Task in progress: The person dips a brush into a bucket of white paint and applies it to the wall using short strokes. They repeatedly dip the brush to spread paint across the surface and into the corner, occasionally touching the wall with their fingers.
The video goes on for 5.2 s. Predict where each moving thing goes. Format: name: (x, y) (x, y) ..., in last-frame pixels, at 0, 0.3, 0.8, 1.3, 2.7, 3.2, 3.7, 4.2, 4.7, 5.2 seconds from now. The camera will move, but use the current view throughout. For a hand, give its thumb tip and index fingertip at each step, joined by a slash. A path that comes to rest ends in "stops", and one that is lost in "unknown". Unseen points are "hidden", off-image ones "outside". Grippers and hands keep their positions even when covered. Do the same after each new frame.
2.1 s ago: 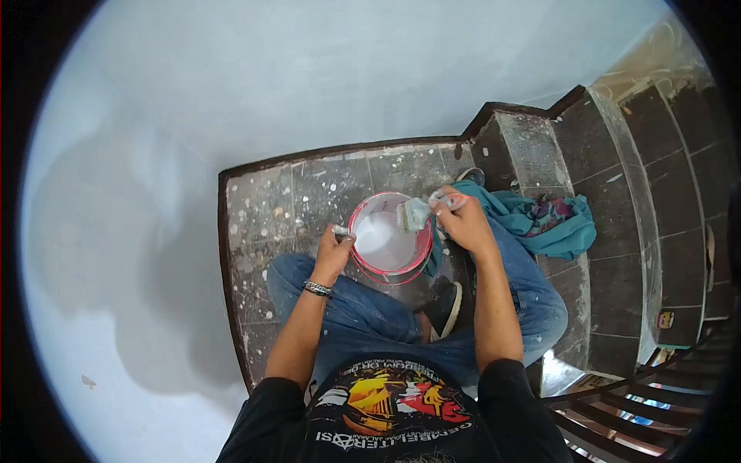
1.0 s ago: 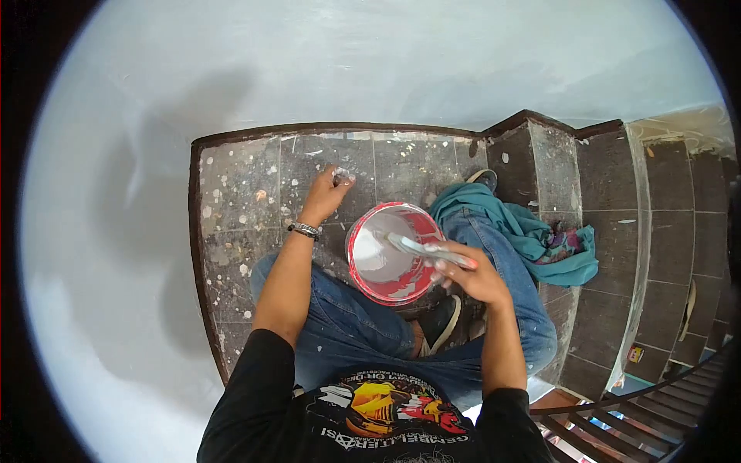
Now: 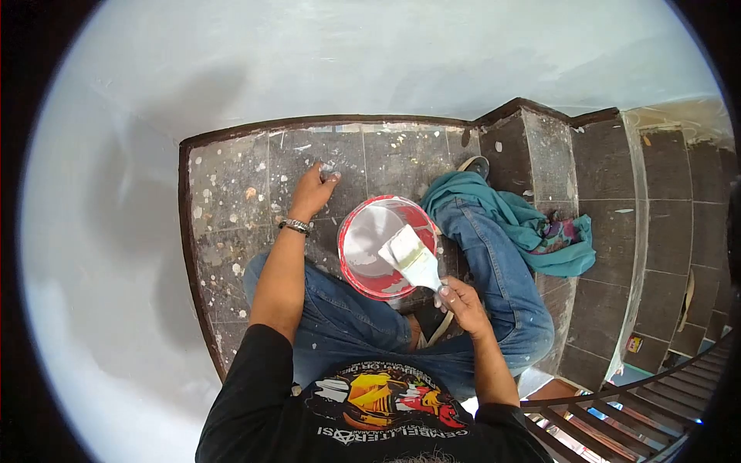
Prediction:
white paint brush: (419, 266) (438, 188) (394, 137) (398, 125) (417, 137) (397, 137) (398, 133) (445, 83) (385, 136) (377, 129)
right hand: (441, 294)/(433, 289) (450, 220)/(444, 217) (401, 152)/(400, 153) (410, 144)/(406, 144) (433, 155)/(429, 156) (408, 150)/(405, 153) (407, 145)/(406, 149) (460, 106)/(453, 109) (397, 148)/(395, 151) (388, 141)/(385, 145)

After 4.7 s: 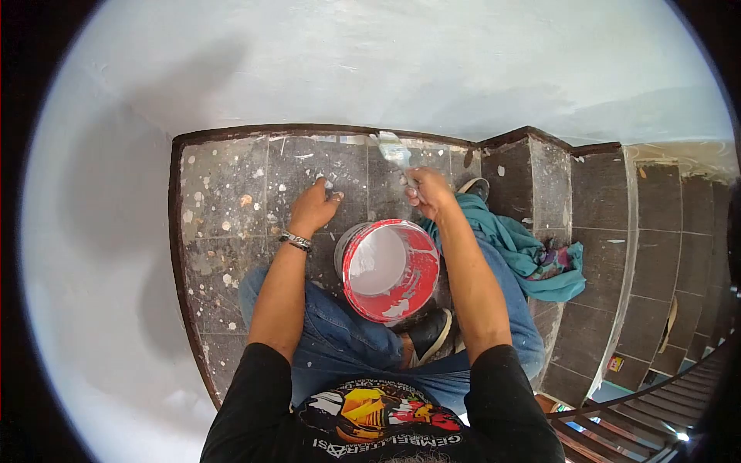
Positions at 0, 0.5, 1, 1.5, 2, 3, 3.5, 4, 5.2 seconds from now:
white paint brush: (397, 155) (388, 147) (446, 107) (402, 147) (396, 141) (428, 144) (369, 149) (381, 142) (386, 130)
right hand: (408, 169)/(406, 172) (398, 160)/(395, 165) (462, 141)/(452, 139) (425, 173)/(431, 163) (414, 162)/(417, 150) (456, 176)/(447, 172) (389, 164)/(385, 166) (396, 156)/(392, 159) (401, 147)/(395, 150)

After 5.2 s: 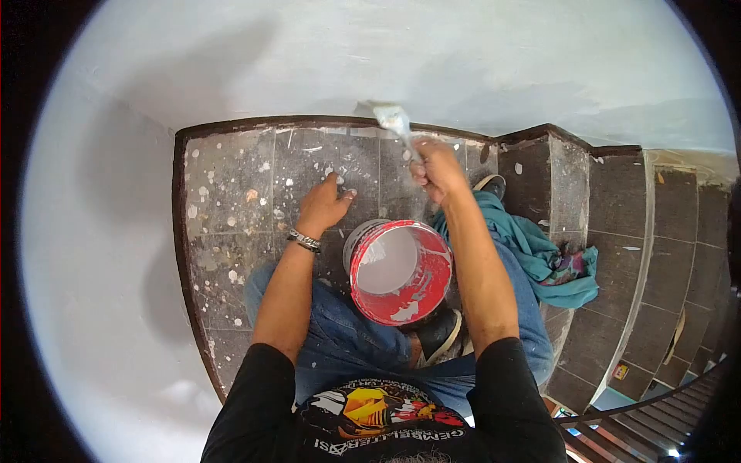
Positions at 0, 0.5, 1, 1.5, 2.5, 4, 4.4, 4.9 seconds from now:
white paint brush: (398, 125) (438, 144) (384, 143) (404, 143) (483, 127) (604, 115) (507, 129) (688, 149)
left hand: (352, 195)/(334, 178) (353, 194)/(334, 176) (352, 195)/(334, 178) (353, 195)/(335, 178) (352, 192)/(334, 177) (241, 279)/(270, 274) (256, 288)/(275, 271) (255, 278)/(278, 265)
right hand: (414, 144)/(408, 146) (468, 172)/(456, 173) (407, 157)/(402, 163) (423, 158)/(417, 164) (492, 150)/(484, 154) (608, 145)/(591, 143) (510, 162)/(499, 163) (676, 180)/(665, 172)

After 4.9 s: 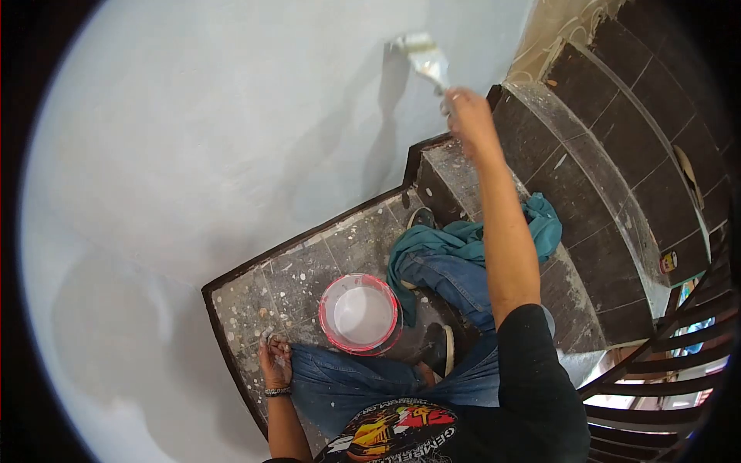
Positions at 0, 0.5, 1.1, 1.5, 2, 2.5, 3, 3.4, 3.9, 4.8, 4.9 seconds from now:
white paint brush: (431, 65) (411, 171) (356, 311) (363, 321) (377, 320) (386, 316) (381, 328) (382, 327) (377, 294) (319, 160) (324, 146)
left hand: (259, 341)/(272, 333) (259, 342)/(270, 336) (264, 342)/(272, 336) (262, 344)/(269, 334) (260, 343)/(273, 335) (258, 341)/(274, 336) (253, 318)/(268, 315) (262, 313)/(272, 315) (268, 314)/(277, 312) stops
right hand: (449, 93)/(437, 101) (430, 185)/(427, 193) (366, 309)/(368, 307) (392, 313)/(389, 309) (403, 311)/(403, 310) (412, 324)/(409, 319) (408, 329)/(407, 327) (407, 334)/(410, 337) (401, 316)/(398, 314) (335, 176)/(338, 182) (346, 166)/(348, 172)

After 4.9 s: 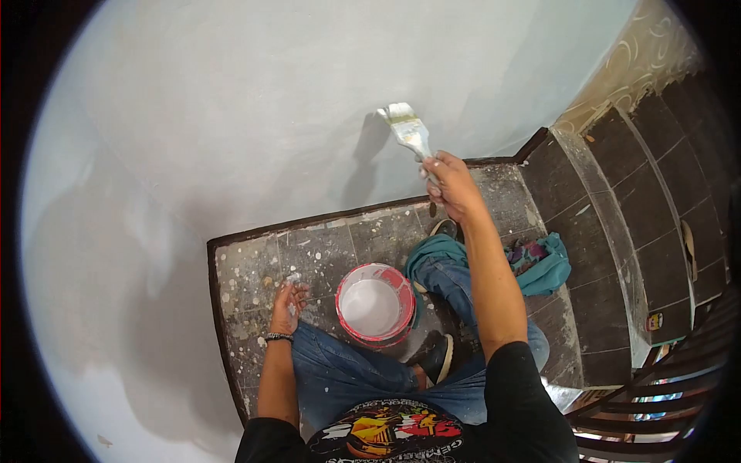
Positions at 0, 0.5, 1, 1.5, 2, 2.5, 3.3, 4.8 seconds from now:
white paint brush: (411, 134) (473, 110) (488, 105) (393, 139) (443, 97) (450, 109) (452, 154) (513, 71)
right hand: (426, 159)/(425, 165) (488, 134)/(485, 142) (503, 129)/(498, 132) (400, 152)/(399, 161) (457, 126)/(448, 131) (463, 124)/(458, 131) (464, 169)/(457, 173) (512, 104)/(511, 99)

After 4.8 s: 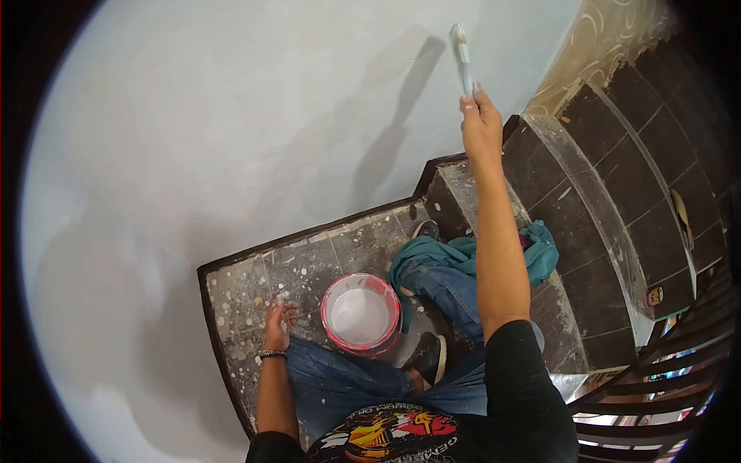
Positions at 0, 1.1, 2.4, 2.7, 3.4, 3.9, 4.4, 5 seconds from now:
white paint brush: (463, 63) (509, 95) (488, 100) (488, 134) (456, 190) (428, 238) (405, 262) (407, 262)
left hand: (279, 302)/(284, 303) (280, 301)/(284, 296) (283, 300)/(287, 300) (254, 300)/(264, 289) unknown
right hand: (466, 97)/(466, 92) (510, 121)/(516, 113) (489, 130)/(496, 118) (493, 151)/(494, 150) (438, 263)/(432, 249) (442, 271)/(438, 256) (427, 288)/(422, 275) (426, 286)/(422, 271)

